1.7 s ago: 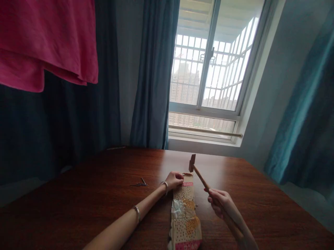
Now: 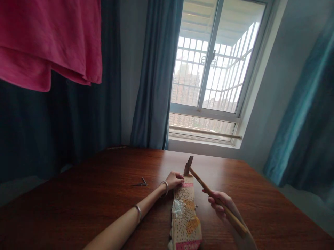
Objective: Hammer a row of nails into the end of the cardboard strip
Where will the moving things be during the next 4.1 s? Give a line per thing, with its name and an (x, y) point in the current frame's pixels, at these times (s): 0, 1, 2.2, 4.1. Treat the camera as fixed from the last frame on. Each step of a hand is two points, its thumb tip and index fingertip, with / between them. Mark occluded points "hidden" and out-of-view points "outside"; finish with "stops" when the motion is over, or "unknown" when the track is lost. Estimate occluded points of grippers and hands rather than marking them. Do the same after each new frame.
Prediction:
right hand: (213, 191)/(206, 191) (211, 192)/(204, 193) (210, 195)/(210, 198) (215, 191)/(208, 192)

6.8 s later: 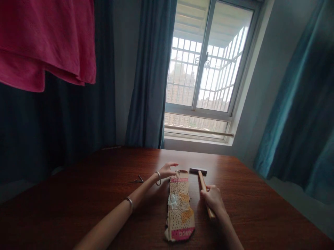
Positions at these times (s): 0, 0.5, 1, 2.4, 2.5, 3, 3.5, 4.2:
metal nail: (132, 183) (132, 182) (132, 182) (178, 181) (179, 177) (180, 173) stops
left hand: (175, 174)/(178, 166) (151, 170)/(153, 169) (132, 183)/(132, 184) (178, 183)/(178, 184) (178, 179)/(178, 179) (179, 173)/(180, 167) (179, 172)/(181, 170) (182, 173)/(182, 172)
right hand: (204, 191)/(202, 192) (206, 194)/(206, 195) (204, 191)/(206, 195) (179, 181)/(178, 182) (181, 176)/(180, 178) (182, 171)/(181, 171) (182, 173)/(180, 173) (182, 174)/(179, 175)

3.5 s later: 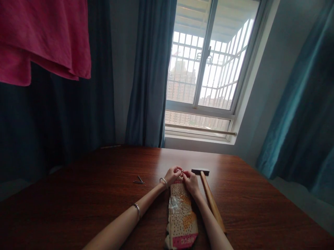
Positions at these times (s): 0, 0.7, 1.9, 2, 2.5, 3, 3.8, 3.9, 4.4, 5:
wooden-handled hammer: (208, 191) (208, 191) (208, 191) (208, 191) (208, 191) (209, 185) (202, 185) stops
left hand: (181, 173)/(183, 171) (183, 174)/(183, 173) (182, 175)/(182, 174) (182, 175)/(182, 174) (183, 175)/(183, 174) (183, 175)/(183, 175) stops
right hand: (184, 174)/(181, 174) (184, 175)/(181, 176) (205, 176)/(203, 175) (208, 179)/(208, 178) (207, 186)/(210, 186) (205, 179)/(204, 182) (201, 181)/(197, 183) stops

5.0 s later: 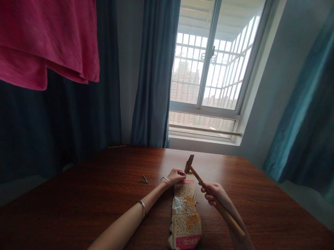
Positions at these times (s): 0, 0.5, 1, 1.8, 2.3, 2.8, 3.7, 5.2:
wooden-handled hammer: (206, 187) (213, 188) (211, 189) stops
metal nail: (142, 181) (142, 181) (142, 181) hidden hidden (143, 180) (189, 170) (189, 177)
left hand: (187, 177)/(186, 178) (185, 176)/(186, 171) (179, 171)/(182, 167) (147, 182)/(141, 183) (143, 183)/(140, 182) (146, 179)/(143, 181) (186, 167)/(186, 167) (190, 177)/(190, 176)
right hand: (204, 183)/(201, 186) (210, 185)/(210, 188) (209, 189)/(207, 189) (210, 192)/(209, 192) (212, 194)/(211, 193) (211, 191)/(212, 192) (190, 172)/(188, 170) (190, 178)/(186, 179)

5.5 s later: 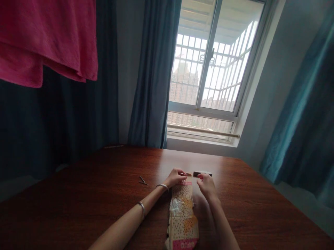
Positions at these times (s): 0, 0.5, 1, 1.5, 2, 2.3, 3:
wooden-handled hammer: (203, 174) (209, 191) (206, 187) (203, 190) stops
right hand: (199, 180)/(197, 177) (211, 195)/(210, 195) (207, 185)/(203, 185) (203, 187)/(200, 190) stops

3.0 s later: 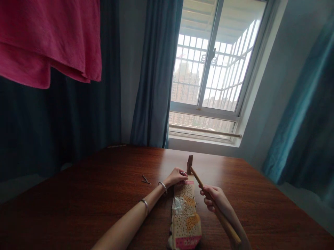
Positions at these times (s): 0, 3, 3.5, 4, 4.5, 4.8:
wooden-handled hammer: (205, 190) (214, 189) stops
metal nail: (145, 178) hidden hidden (179, 175) (186, 172) (191, 174)
left hand: (188, 178)/(187, 179) (147, 183)/(145, 182) (147, 182)/(145, 182) (180, 174)/(179, 177) (184, 172)/(184, 173) (182, 163)/(184, 162)
right hand: (203, 186)/(201, 189) (212, 190)/(214, 191) (212, 190)/(215, 191) (187, 177)/(184, 177) (190, 171)/(187, 171) (193, 172)/(192, 171)

